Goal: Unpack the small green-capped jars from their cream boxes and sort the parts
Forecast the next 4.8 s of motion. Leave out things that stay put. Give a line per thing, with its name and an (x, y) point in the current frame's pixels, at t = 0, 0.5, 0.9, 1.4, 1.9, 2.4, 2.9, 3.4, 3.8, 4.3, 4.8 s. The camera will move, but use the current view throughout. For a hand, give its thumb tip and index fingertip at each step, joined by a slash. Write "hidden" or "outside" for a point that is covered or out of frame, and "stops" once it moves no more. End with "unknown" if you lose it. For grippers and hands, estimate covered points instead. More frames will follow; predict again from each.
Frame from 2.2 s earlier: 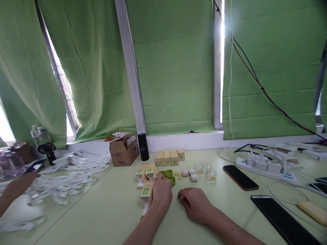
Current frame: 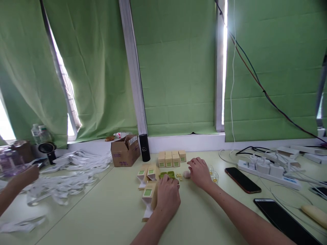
cream box with green label: (182, 156) (182, 156) (182, 158) (185, 158) (185, 189) (186, 191) (187, 190) (186, 189) (186, 186) (186, 183) (186, 183)
left hand: (176, 186)/(179, 190) (181, 190)/(185, 194) (182, 192)/(186, 195) (175, 184)/(179, 180) (172, 188)/(177, 171) (176, 191)/(180, 178) (175, 195)/(179, 182) (183, 199)/(177, 180) (187, 195)/(181, 182) (181, 192)/(188, 188) (184, 191)/(189, 184)
right hand: (191, 167)/(188, 165) (188, 159)/(184, 149) (183, 159)/(183, 153) (188, 159)/(187, 151) (192, 198)/(187, 177) (195, 196)/(190, 180) (198, 188)/(192, 178) (199, 185)/(194, 177) (198, 183)/(195, 177) (201, 189)/(198, 177) (197, 194)/(195, 178)

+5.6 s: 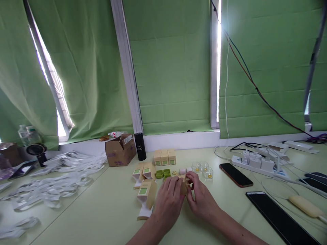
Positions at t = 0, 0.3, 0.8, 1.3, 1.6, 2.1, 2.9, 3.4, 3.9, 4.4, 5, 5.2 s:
cream box with green label: (183, 185) (183, 184) (184, 187) (183, 189) (183, 188) (181, 190) (181, 188) (179, 184) (173, 176) (171, 174) (172, 176) (178, 181)
green jar cap: hidden hidden hidden hidden hidden hidden hidden (188, 180) (197, 173) (191, 185) (191, 190) (191, 190)
clear square jar: hidden hidden hidden hidden hidden hidden hidden hidden (192, 175) (191, 192) (191, 195) (191, 195)
left hand: (180, 192)/(184, 180) (181, 193)/(181, 177) (181, 194)/(182, 177) (181, 194)/(180, 175) (181, 193)/(180, 175) (180, 192)/(180, 175) (181, 193)/(188, 178) (179, 190)/(183, 175) (172, 183)/(172, 167) (167, 176)/(163, 165) (169, 177)/(171, 173) (172, 178)/(174, 173)
right hand: (189, 190)/(185, 175) (191, 182)/(187, 173) (197, 176)/(193, 168) (199, 180)/(190, 174) (195, 181)/(189, 176) (192, 186)/(186, 182) (189, 186)/(186, 186) (192, 176)/(192, 180) (202, 167)/(201, 170) (191, 179)/(191, 183) (188, 182)/(186, 178) (186, 183)/(184, 179)

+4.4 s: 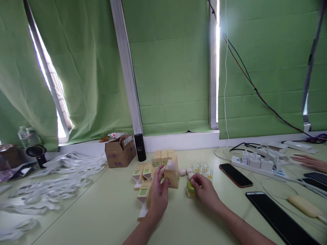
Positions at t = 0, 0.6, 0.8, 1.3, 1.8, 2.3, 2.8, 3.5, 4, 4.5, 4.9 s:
cream box with green label: (171, 174) (172, 176) (178, 182) (185, 175) (183, 176) (183, 176) (182, 177) (183, 177) stops
left hand: (167, 177)/(163, 166) (169, 178)/(171, 174) (172, 178)/(174, 173) (175, 183)/(177, 172) (181, 187)/(179, 173) (182, 187)/(178, 174) (181, 188)/(178, 176) (179, 197)/(179, 176) (181, 189)/(179, 178) (178, 186)/(178, 176) (184, 192)/(177, 173)
right hand: (191, 180)/(191, 184) (188, 182)/(186, 179) (186, 183)/(184, 179) (191, 176)/(188, 175) (190, 176)/(187, 175) (186, 180)/(186, 174) (186, 181)/(186, 176) (188, 179)/(187, 175) (188, 178)/(188, 175) (188, 179)/(186, 175) (189, 177)/(185, 179)

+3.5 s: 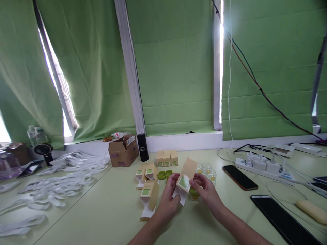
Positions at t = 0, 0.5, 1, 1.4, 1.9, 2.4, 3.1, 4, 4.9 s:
cream box with green label: (186, 178) (186, 178) (187, 177) (188, 179) (190, 182) (185, 182) (187, 186) (136, 168) (134, 198)
left hand: (182, 198)/(182, 177) (183, 190)/(181, 178) (181, 187)/(180, 177) (187, 193)/(179, 173) (177, 179)/(179, 180) (180, 182)/(180, 185) (172, 187)/(180, 186) (134, 170)/(129, 174) (134, 194)/(127, 203)
right hand: (191, 180)/(189, 176) (191, 179)/(190, 176) (190, 180)/(189, 176) (192, 178)/(188, 179) (194, 176)/(192, 181) stops

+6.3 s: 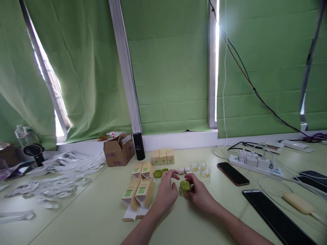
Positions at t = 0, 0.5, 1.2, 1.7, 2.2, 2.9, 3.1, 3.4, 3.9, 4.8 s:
green jar cap: (185, 185) (186, 177) (183, 180) (182, 181) (178, 180) (170, 176) (171, 177) (171, 177) (172, 177) (176, 180)
clear square jar: (185, 192) (186, 182) (187, 180) (186, 181) (183, 181) (190, 171) (196, 163) (196, 168) (199, 172) hidden
white inner cup: hidden (186, 183) (188, 180) (185, 181) (182, 181) (175, 175) (175, 176) (176, 176) (177, 177) (181, 180)
left hand: (173, 186)/(178, 174) (173, 182)/(175, 174) (180, 182)/(179, 176) (177, 179)/(177, 183) (173, 176)/(173, 180) (169, 172)/(167, 176) (169, 171)/(167, 176) (170, 172)/(168, 176) (171, 172)/(168, 177) (176, 177)/(172, 181)
right hand: (187, 194)/(184, 180) (192, 181)/(188, 170) (184, 187)/(188, 171) (183, 188)/(184, 173) (184, 186)/(182, 173) (192, 175)/(193, 163) (200, 166)/(198, 166) (202, 171)/(198, 172) (204, 174)/(199, 175) (188, 185)/(179, 176)

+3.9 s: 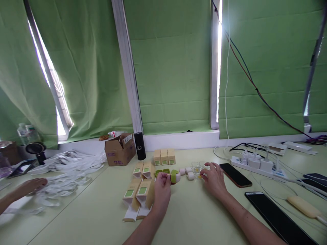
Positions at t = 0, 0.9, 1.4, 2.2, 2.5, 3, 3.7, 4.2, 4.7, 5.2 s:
green jar cap: (174, 178) (178, 180) (181, 182) (182, 181) (181, 181) (181, 182) (181, 183) (182, 182) (183, 181) (182, 178)
white inner cup: (178, 178) (183, 181) (185, 182) (187, 181) (185, 181) (186, 182) (185, 182) (187, 180) (188, 176) (192, 173)
left hand: (172, 173)/(170, 177) (178, 178)/(174, 181) (176, 175)/(176, 183) (178, 177)/(174, 175) (184, 181)/(182, 175) (185, 184)/(184, 176) (184, 182)/(184, 176) (184, 187)/(183, 176) (186, 185)/(184, 176) (182, 182)/(179, 172)
right hand: (205, 175)/(200, 176) (190, 186)/(180, 177) (185, 186)/(183, 180) (185, 182)/(184, 175) (187, 185)/(183, 178) (188, 187)/(183, 178) (189, 186)/(181, 176) (189, 183)/(184, 176) (190, 177)/(187, 174) (196, 171)/(191, 172)

